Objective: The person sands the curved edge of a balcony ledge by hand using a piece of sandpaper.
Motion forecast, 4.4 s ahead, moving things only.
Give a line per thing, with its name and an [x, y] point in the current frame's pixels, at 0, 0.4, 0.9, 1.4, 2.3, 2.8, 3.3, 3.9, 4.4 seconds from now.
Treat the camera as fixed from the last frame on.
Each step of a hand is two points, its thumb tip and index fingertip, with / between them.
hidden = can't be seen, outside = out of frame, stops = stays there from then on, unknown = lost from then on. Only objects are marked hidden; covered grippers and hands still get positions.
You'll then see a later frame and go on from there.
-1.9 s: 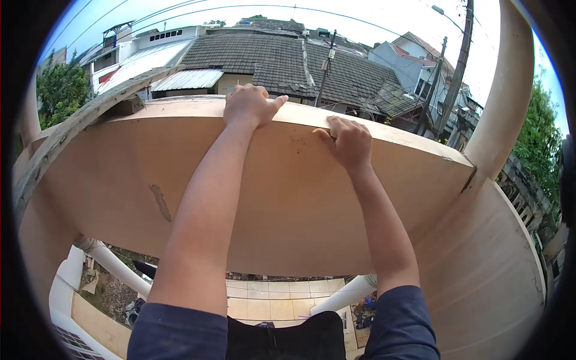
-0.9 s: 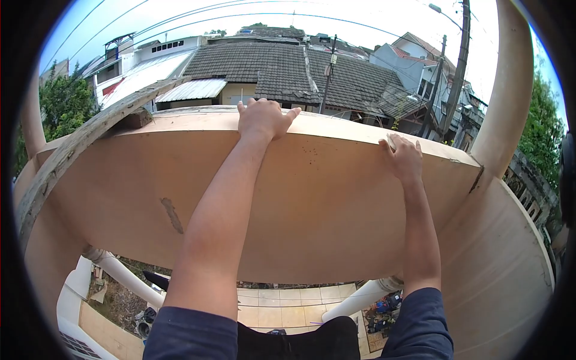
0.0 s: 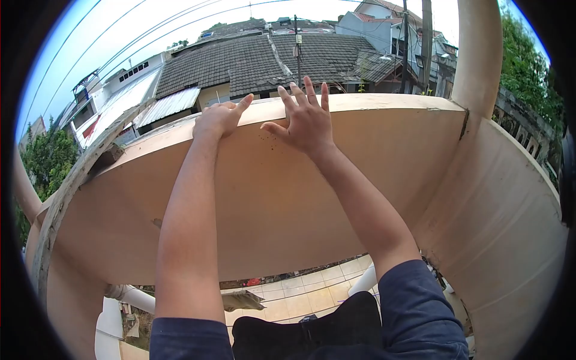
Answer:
small brown sandpaper piece: [292, 108] [303, 106] [296, 105] [294, 108] [317, 106] [291, 118] [290, 113] [271, 112] [330, 114]
right hand: [262, 126]/[287, 94] [275, 127]/[299, 76] [274, 132]/[295, 80] [271, 132]/[287, 87] [295, 121]/[317, 88] [269, 144]/[288, 109] [265, 137]/[296, 107] [252, 151]/[278, 106] [312, 130]/[318, 100]

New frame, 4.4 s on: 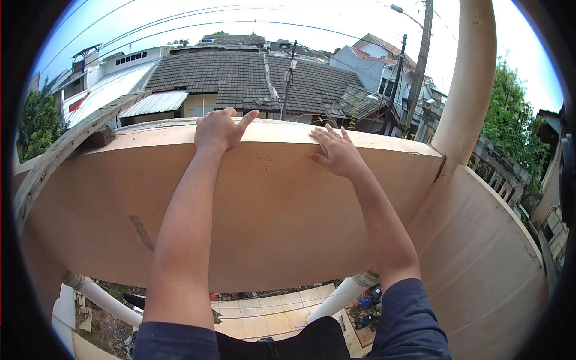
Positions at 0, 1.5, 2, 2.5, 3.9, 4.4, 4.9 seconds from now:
small brown sandpaper piece: [324, 146] [264, 110] [258, 117] [234, 105] [263, 106] stops
left hand: [255, 111]/[231, 117] [249, 116]/[232, 97] [245, 120]/[239, 114] [241, 112]/[235, 111] [246, 120]/[213, 74] [243, 117]/[213, 76] [252, 128]/[210, 78]
right hand: [306, 158]/[314, 131] [273, 108]/[271, 102] [264, 118]/[265, 100] [268, 114]/[300, 79] [269, 112]/[274, 108] [268, 116]/[271, 115] [266, 111]/[271, 113]

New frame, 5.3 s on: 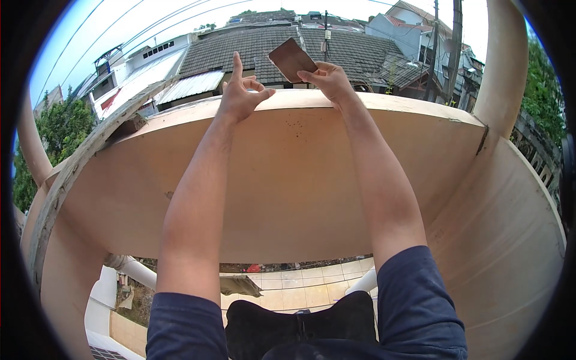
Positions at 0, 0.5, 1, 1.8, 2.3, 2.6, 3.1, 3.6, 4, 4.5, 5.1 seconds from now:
small brown sandpaper piece: [292, 60] [294, 69] [289, 77] [291, 75] [283, 85] [277, 73] [291, 74] [280, 83] [283, 100] [293, 101] hidden
left hand: [273, 92]/[231, 57] [273, 90]/[232, 60] [265, 86]/[215, 66] [272, 83]/[246, 55] [277, 90]/[266, 61] [266, 77]/[260, 75] [275, 88]/[231, 53] [273, 90]/[272, 87] [273, 99]/[269, 93] [279, 102]/[275, 97] [267, 94]/[264, 89]
right hand: [296, 74]/[306, 73] [289, 79]/[294, 84] [288, 90]/[294, 84] [296, 86]/[299, 81] [294, 87]/[295, 82] [286, 86]/[292, 80] [290, 81]/[296, 79] [281, 97]/[286, 77] [291, 109]/[282, 100] [290, 113]/[299, 110] [286, 98]/[309, 96]

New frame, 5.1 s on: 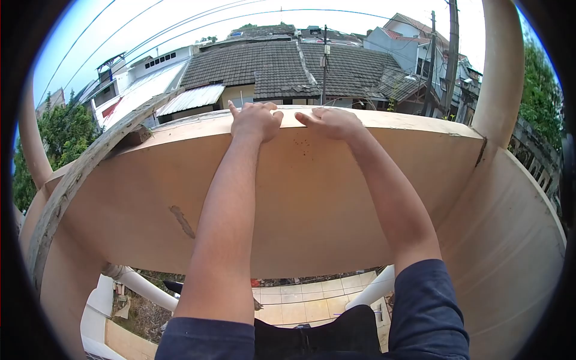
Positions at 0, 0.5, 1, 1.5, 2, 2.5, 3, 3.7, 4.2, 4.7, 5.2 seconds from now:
small brown sandpaper piece: hidden hidden hidden hidden hidden [316, 123] [333, 137] hidden hidden hidden [298, 118]
left hand: [275, 112]/[272, 107] [278, 115]/[272, 110] [278, 114]/[272, 110] [279, 115]/[272, 105] [294, 107]/[273, 109] [294, 109]/[272, 115] [298, 108]/[273, 108] [300, 107]/[270, 126] [295, 100]/[272, 122] [281, 100]/[271, 110] [284, 110]/[276, 111]
right hand: [294, 117]/[315, 115] [312, 133]/[333, 102] [319, 132]/[341, 110] [318, 123]/[346, 111] [298, 130]/[338, 103] [288, 141]/[321, 109] [301, 167]/[319, 130] [334, 135]/[370, 116] [292, 117]/[310, 117] [297, 99]/[314, 106] [282, 85]/[298, 97]

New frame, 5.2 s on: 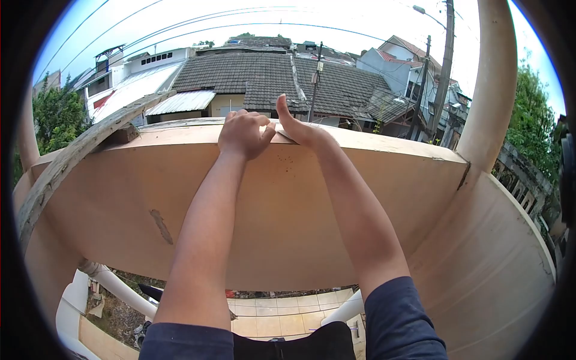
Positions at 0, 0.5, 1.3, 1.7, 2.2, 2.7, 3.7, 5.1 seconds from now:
small brown sandpaper piece: [284, 134] [291, 135] [303, 136] [292, 139] [278, 143] [262, 148] [260, 142] hidden
left hand: [271, 125]/[263, 125] [286, 138]/[271, 136] [312, 129]/[288, 131] [287, 143]/[277, 133] [272, 157]/[254, 132] [273, 159]/[268, 136] [269, 147]/[252, 127] [269, 129]/[262, 123]
right hand: [272, 100]/[286, 113] [287, 127]/[299, 115] [299, 135]/[298, 126] [302, 126]/[300, 117] [305, 121]/[317, 117] [286, 135]/[303, 124] [281, 136]/[305, 119] [283, 132]/[307, 117]

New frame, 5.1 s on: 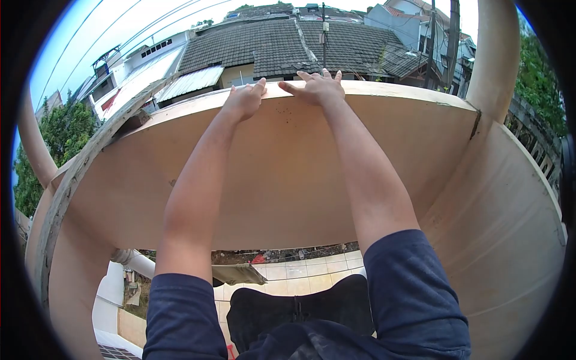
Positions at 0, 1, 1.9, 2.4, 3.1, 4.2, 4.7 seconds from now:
small brown sandpaper piece: hidden hidden hidden hidden hidden [232, 106] [249, 103]
left hand: [266, 87]/[260, 83] [261, 100]/[249, 81] [263, 95]/[254, 91] [262, 97]/[260, 90] [257, 98]/[250, 91] [245, 112]/[241, 96] [263, 102]/[253, 89]

